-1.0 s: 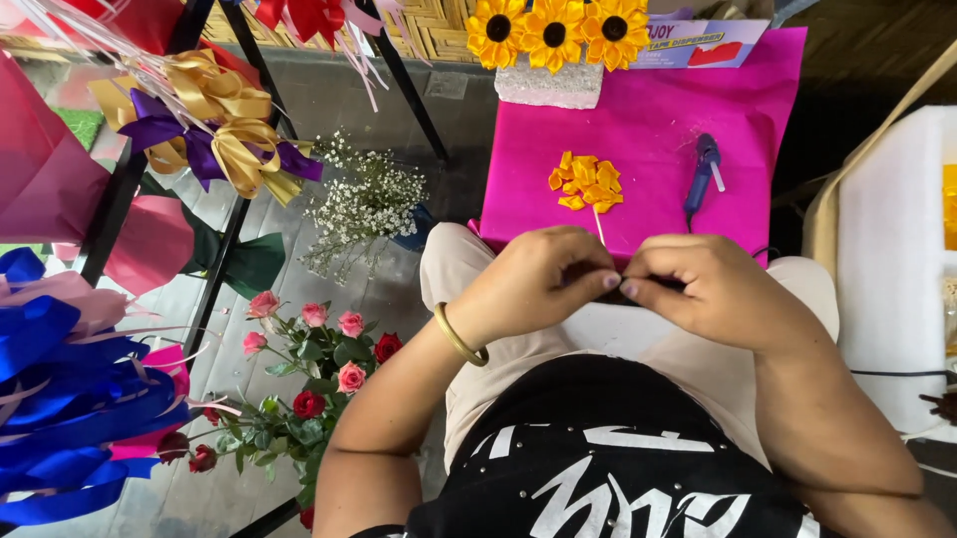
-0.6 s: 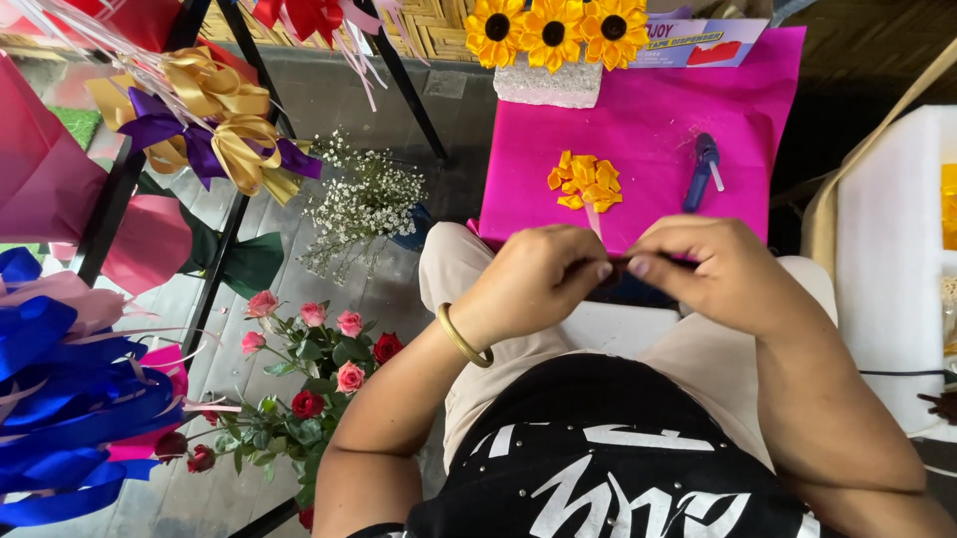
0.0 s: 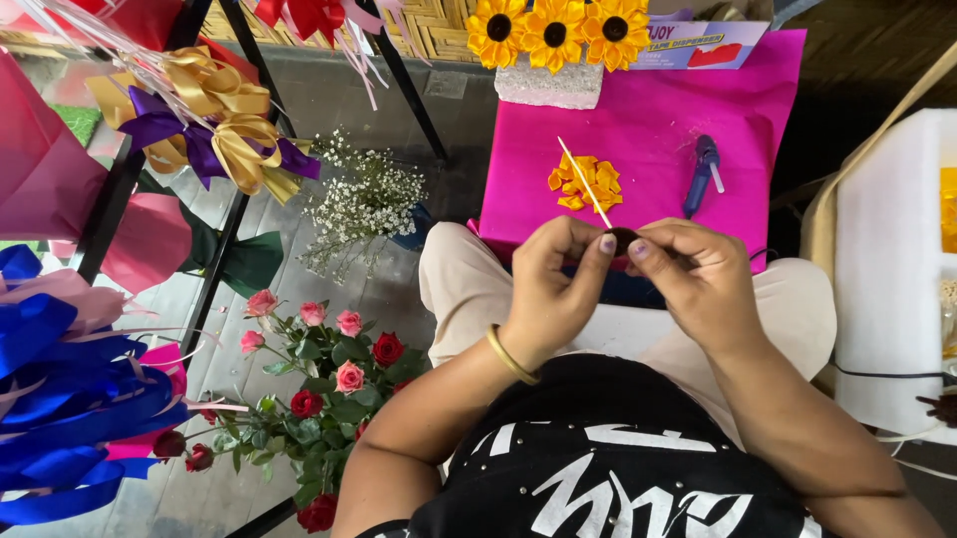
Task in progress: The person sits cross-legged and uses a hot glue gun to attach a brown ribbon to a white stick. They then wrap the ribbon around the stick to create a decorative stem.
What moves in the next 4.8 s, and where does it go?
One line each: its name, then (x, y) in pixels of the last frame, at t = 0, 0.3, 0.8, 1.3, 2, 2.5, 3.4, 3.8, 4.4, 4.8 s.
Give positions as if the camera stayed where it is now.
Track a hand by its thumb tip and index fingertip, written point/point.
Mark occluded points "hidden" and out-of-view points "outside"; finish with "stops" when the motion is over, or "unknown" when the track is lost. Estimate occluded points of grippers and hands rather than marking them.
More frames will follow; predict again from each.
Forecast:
thin white stick: (588, 187) (609, 211) (608, 221) (608, 192) (614, 224) (611, 220) (621, 191) (617, 197) (618, 211) (609, 180)
brown ribbon: (622, 241) (625, 245) (623, 260) (619, 237) (626, 257) (635, 248) (631, 236) (634, 259) (642, 266) (631, 234)
left hand: (606, 236)/(606, 248) (606, 239)/(609, 235) (613, 261)/(604, 268) (599, 229)/(600, 242) (620, 258)/(620, 246) (620, 252)/(611, 260) (619, 235)/(622, 242) (627, 265)/(624, 264) (630, 276)/(622, 280) (617, 235)/(606, 245)
right hand: (631, 240)/(625, 256) (634, 240)/(635, 258) (629, 261)/(632, 266) (633, 251)/(632, 253) (628, 264)/(634, 269) (656, 241)/(666, 249) (643, 233)/(644, 236) (641, 261)/(649, 268) (660, 258)/(660, 264) (656, 242)/(658, 240)

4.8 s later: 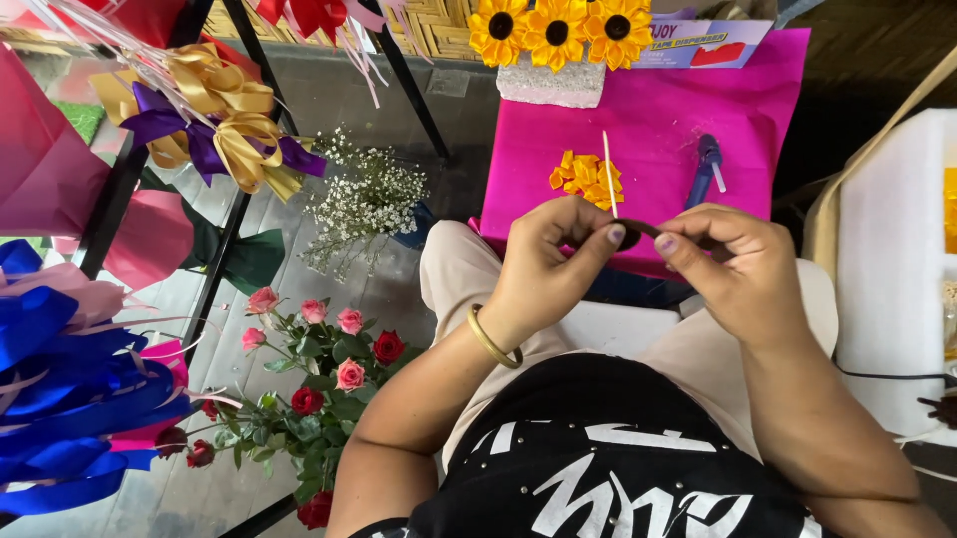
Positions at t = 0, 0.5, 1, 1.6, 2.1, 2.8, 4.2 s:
thin white stick: (610, 178) (607, 183) (613, 221) (612, 185) (574, 187) (619, 245) (626, 163)
brown ribbon: (631, 232) (633, 232) (626, 274) (625, 237) (624, 236) (624, 280) (632, 249)
left hand: (617, 232)/(607, 242) (613, 229)/(622, 236) (621, 278)/(622, 277) (606, 234)/(595, 249) (610, 238)/(617, 237) (616, 282)/(617, 284) (607, 251)/(610, 251)
right hand: (657, 239)/(659, 238) (642, 232)/(637, 243) (629, 279)/(641, 284) (649, 244)/(647, 248) (633, 238)/(630, 248) (629, 286)/(636, 294) (665, 238)/(655, 242)

